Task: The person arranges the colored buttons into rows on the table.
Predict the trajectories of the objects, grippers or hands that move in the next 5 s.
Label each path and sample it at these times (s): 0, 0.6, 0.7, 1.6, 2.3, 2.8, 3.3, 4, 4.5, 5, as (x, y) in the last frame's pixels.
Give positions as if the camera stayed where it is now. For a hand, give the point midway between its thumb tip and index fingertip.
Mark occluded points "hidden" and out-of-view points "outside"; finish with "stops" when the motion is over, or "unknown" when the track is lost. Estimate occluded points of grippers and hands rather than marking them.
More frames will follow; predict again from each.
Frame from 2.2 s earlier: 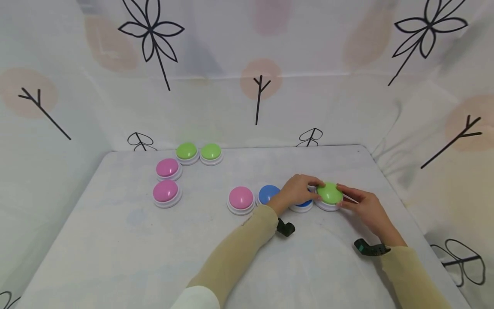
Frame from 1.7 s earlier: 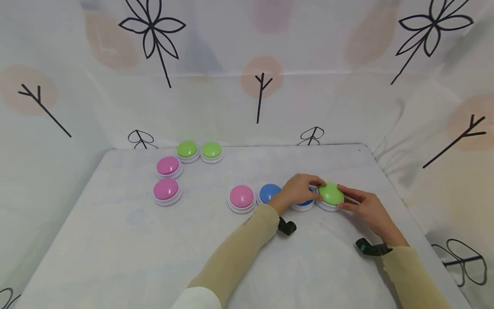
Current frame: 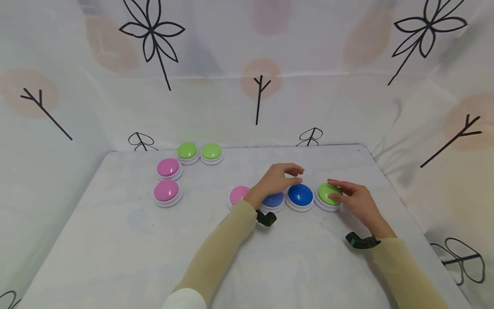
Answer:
pink button with white base: (167, 192) (167, 192) (167, 192) (167, 192) (167, 192) (167, 192) (165, 193) (166, 192) (169, 196) (179, 196)
left hand: (310, 176) (284, 170) (277, 170) (220, 183) (185, 186) (181, 187) (177, 191) (173, 192) (176, 195) (185, 196)
right hand: (336, 189) (332, 185) (330, 184) (295, 182) (240, 185) (197, 191) (179, 191) (180, 191) (183, 194) (190, 193)

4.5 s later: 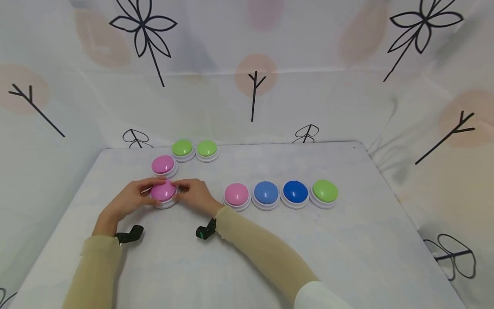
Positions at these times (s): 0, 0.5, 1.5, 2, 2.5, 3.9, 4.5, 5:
pink button with white base: (164, 193) (173, 193) (194, 212) (206, 219) (217, 224) (239, 228) stops
left hand: (170, 192) (179, 193) (198, 211) (209, 218) (221, 222) (244, 226) stops
right hand: (178, 191) (184, 191) (204, 209) (215, 219) (227, 223) (251, 227) stops

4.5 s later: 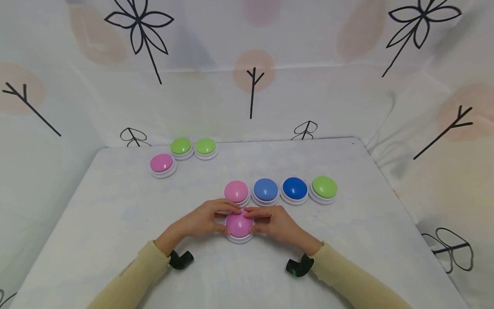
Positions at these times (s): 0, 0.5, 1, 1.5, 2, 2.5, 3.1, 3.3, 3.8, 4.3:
left hand: (243, 225) (241, 223) (239, 220) (232, 212) (220, 197) (191, 176) (167, 164) stops
right hand: (252, 225) (251, 224) (252, 223) (254, 214) (231, 196) (204, 179) (185, 171) (180, 170) (178, 166) (176, 168)

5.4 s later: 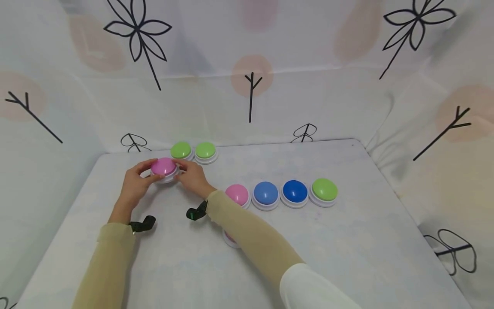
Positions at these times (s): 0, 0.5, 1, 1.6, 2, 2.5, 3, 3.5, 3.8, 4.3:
pink button with white base: (164, 168) (167, 170) (173, 168) (192, 170) (204, 175) (222, 183) (240, 191) (253, 201) (258, 207) (264, 215)
left hand: (165, 167) (169, 168) (173, 167) (191, 171) (203, 175) (223, 183) (240, 190) (254, 201) (261, 206) (266, 214)
right hand: (179, 169) (181, 169) (184, 165) (204, 168) (216, 172) (236, 179) (254, 189) (267, 200) (273, 205) (279, 213)

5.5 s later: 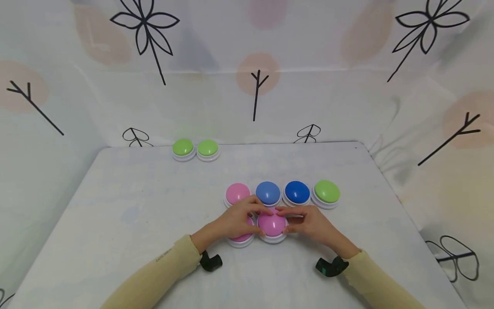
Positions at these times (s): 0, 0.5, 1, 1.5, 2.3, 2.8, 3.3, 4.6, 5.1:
left hand: (277, 226) (277, 227) (277, 226) (275, 226) (273, 222) (264, 209) (245, 189) (209, 160) (205, 156)
right hand: (286, 223) (286, 224) (286, 224) (285, 224) (286, 220) (285, 210) (273, 190) (219, 152) (215, 149)

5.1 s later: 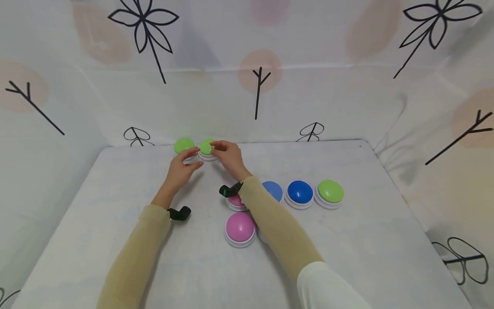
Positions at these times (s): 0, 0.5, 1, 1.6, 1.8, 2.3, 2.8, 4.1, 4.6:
green button with white base: (208, 149) (209, 148) (210, 153) (210, 156) (211, 158) (211, 158) (209, 157) (218, 155) (227, 157)
left hand: (207, 156) (212, 153) (212, 155) (213, 158) (213, 158) (213, 158) (211, 157) (220, 153) (229, 157)
right hand: (217, 148) (219, 149) (221, 151) (220, 156) (220, 157) (220, 158) (218, 156) (229, 152) (239, 156)

